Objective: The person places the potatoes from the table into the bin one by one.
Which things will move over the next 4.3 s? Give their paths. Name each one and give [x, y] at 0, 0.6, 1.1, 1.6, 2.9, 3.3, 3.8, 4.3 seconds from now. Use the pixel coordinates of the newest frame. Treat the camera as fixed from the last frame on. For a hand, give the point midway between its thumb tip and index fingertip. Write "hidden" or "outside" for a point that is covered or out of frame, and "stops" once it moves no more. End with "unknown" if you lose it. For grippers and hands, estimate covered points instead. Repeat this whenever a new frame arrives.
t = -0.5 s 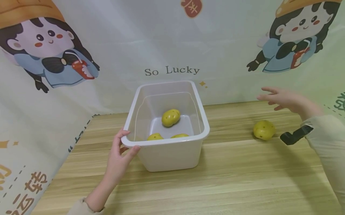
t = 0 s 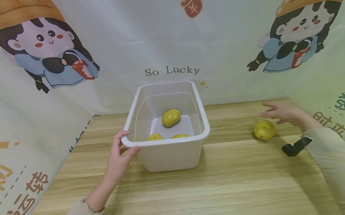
yellow potato: [265, 130] [265, 130] [264, 130] [264, 130] [257, 112] [246, 96] [230, 83] [215, 78]
right hand: [250, 109] [250, 119] [248, 123] [248, 125] [241, 108] [229, 93] [215, 81] [201, 77]

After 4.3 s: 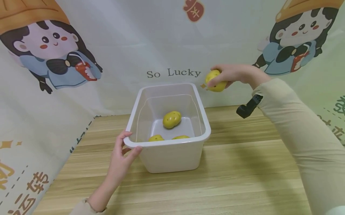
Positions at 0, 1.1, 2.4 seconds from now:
yellow potato: [216, 81] [181, 88] [166, 101]
right hand: [202, 79] [170, 87] [157, 100]

